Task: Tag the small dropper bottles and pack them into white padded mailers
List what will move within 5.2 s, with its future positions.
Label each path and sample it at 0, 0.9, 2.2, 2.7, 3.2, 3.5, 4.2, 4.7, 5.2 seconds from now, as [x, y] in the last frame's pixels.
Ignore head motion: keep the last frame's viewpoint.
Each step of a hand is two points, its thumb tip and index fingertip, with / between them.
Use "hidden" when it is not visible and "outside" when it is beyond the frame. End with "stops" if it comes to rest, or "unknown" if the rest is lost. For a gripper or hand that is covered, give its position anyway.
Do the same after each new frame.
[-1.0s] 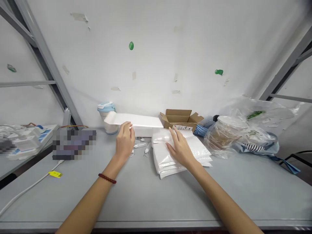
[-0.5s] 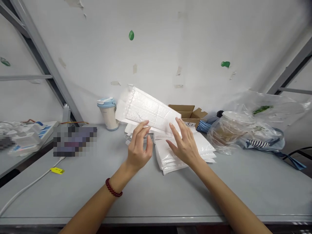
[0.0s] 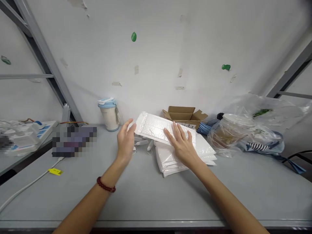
white padded mailer: [165, 130] [183, 141] [187, 145] [186, 145] [185, 145] [185, 146] [185, 147] [187, 147] [186, 149]
small tagged dropper bottle: hidden hidden [147, 148] [148, 138] hidden hidden hidden hidden hidden
small tagged dropper bottle: hidden hidden hidden hidden [133, 148] [135, 148] [151, 137] hidden hidden
right hand: [182, 144]/[165, 129] [173, 150]/[166, 130] [166, 147]/[171, 128] [165, 148]/[171, 129] [165, 148]/[169, 131] [165, 148]/[169, 132] [165, 148]/[168, 132] [166, 149]/[167, 133] [165, 151]/[163, 136]

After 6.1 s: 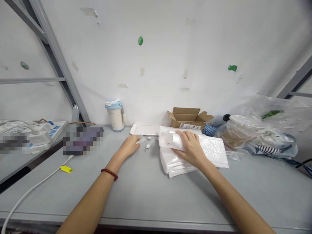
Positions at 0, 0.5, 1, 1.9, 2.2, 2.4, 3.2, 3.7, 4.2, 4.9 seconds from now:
white padded mailer: [194, 146] [194, 147] [192, 146] [185, 147] [180, 144] [178, 143] [198, 142] [196, 133] [190, 130] [187, 132]
small tagged dropper bottle: [141, 140] [158, 138] hidden hidden hidden hidden hidden hidden hidden hidden
left hand: [139, 143]/[142, 142] [155, 137]/[155, 137] [140, 139]/[140, 139] [168, 152]/[165, 153] [163, 148]/[164, 146] [164, 146]/[163, 146] [167, 147]/[173, 144] [171, 132]/[163, 135] [152, 127]/[152, 129] [145, 133]/[146, 135]
right hand: [173, 146]/[176, 134] [172, 149]/[174, 133] [176, 145]/[178, 132] [177, 150]/[166, 141] [174, 150]/[162, 144] [175, 149]/[163, 142] [180, 144]/[172, 142] [176, 143]/[176, 137] [185, 137]/[181, 137] [188, 137]/[184, 136]

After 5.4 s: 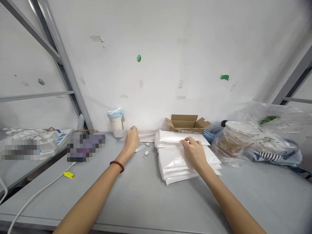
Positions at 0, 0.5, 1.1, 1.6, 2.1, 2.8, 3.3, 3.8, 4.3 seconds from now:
white padded mailer: [147, 135] [151, 131] [176, 130] [179, 131] [176, 131] [177, 132] [171, 137] [178, 159] [175, 153]
left hand: [135, 132]/[138, 132] [142, 137]/[144, 136] [150, 135]/[151, 132] [161, 129]/[162, 134] unknown
right hand: [188, 144]/[181, 144] [179, 142]/[178, 136] [192, 143]/[185, 132] [189, 145]/[183, 135] [189, 146]/[183, 136] [188, 144]/[182, 134] [187, 146]/[177, 135] [163, 169]/[167, 138] [166, 161]/[166, 140]

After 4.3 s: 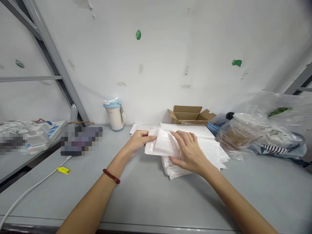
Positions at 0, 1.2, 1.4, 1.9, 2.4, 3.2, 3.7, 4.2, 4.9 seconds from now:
white padded mailer: [183, 148] [182, 146] [186, 142] [189, 140] [190, 142] [188, 142] [186, 145] stops
small tagged dropper bottle: [150, 144] [150, 144] [150, 144] [152, 144] [150, 133] hidden hidden hidden hidden
small tagged dropper bottle: hidden hidden [141, 142] [141, 142] [141, 142] [143, 139] [154, 137] hidden hidden
left hand: [158, 138]/[158, 140] [159, 137]/[155, 141] [147, 123]/[144, 129] [151, 148]/[147, 151] [149, 132]/[149, 134] [138, 141]/[138, 144] [153, 136]/[158, 136] [129, 137]/[131, 133] [157, 142]/[160, 141]
right hand: [171, 156]/[170, 134] [174, 149]/[171, 137] [176, 146]/[176, 133] [179, 143]/[180, 130] [180, 145]/[179, 131] [179, 146]/[178, 133] [178, 148]/[176, 136] [178, 148]/[177, 135] [177, 147]/[174, 136]

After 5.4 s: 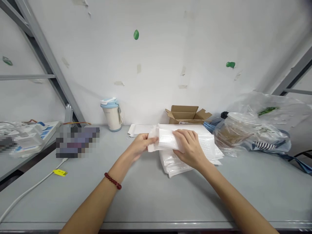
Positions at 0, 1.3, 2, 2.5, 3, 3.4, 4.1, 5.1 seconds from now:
white padded mailer: [182, 141] [184, 143] [195, 140] [197, 145] [196, 144] [176, 158] stops
white padded mailer: [143, 129] [143, 129] [143, 129] [143, 129] [143, 129] [143, 129] [144, 130] [165, 114]
left hand: [160, 139]/[160, 139] [163, 136]/[158, 149] [165, 146]/[176, 139] [171, 144]/[171, 149] [144, 134]/[147, 134] [139, 138]/[144, 137] [139, 139]/[143, 140] [143, 136]/[156, 121]
right hand: [178, 147]/[172, 133] [181, 148]/[169, 142] [180, 143]/[173, 142] [181, 141]/[175, 139] [175, 142]/[174, 144] [177, 141]/[175, 141] [176, 141]/[174, 143] [186, 136]/[182, 126]

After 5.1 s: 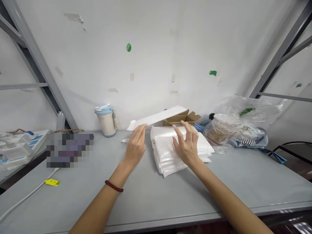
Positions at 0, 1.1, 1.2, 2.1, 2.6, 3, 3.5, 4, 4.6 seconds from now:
white padded mailer: [157, 118] [176, 139] [183, 144] [186, 145] [187, 148] [185, 147] [184, 148] [183, 146] [183, 149]
small tagged dropper bottle: hidden hidden hidden [144, 143] [142, 132] [152, 136] hidden hidden hidden
small tagged dropper bottle: [126, 140] [126, 140] [126, 140] [126, 140] [126, 140] [126, 140] [126, 140] [134, 145] [144, 131]
left hand: [138, 139]/[149, 125] [152, 136]/[155, 135] [157, 140]/[159, 138] [138, 149]/[147, 147] [141, 130]/[138, 128] [151, 135]/[148, 135] [154, 138]/[159, 139] [130, 146]/[135, 143] [148, 133]/[145, 130]
right hand: [177, 137]/[173, 128] [172, 148]/[163, 133] [169, 152]/[163, 132] [169, 143]/[168, 131] [166, 145]/[170, 130] [165, 148]/[166, 133] stops

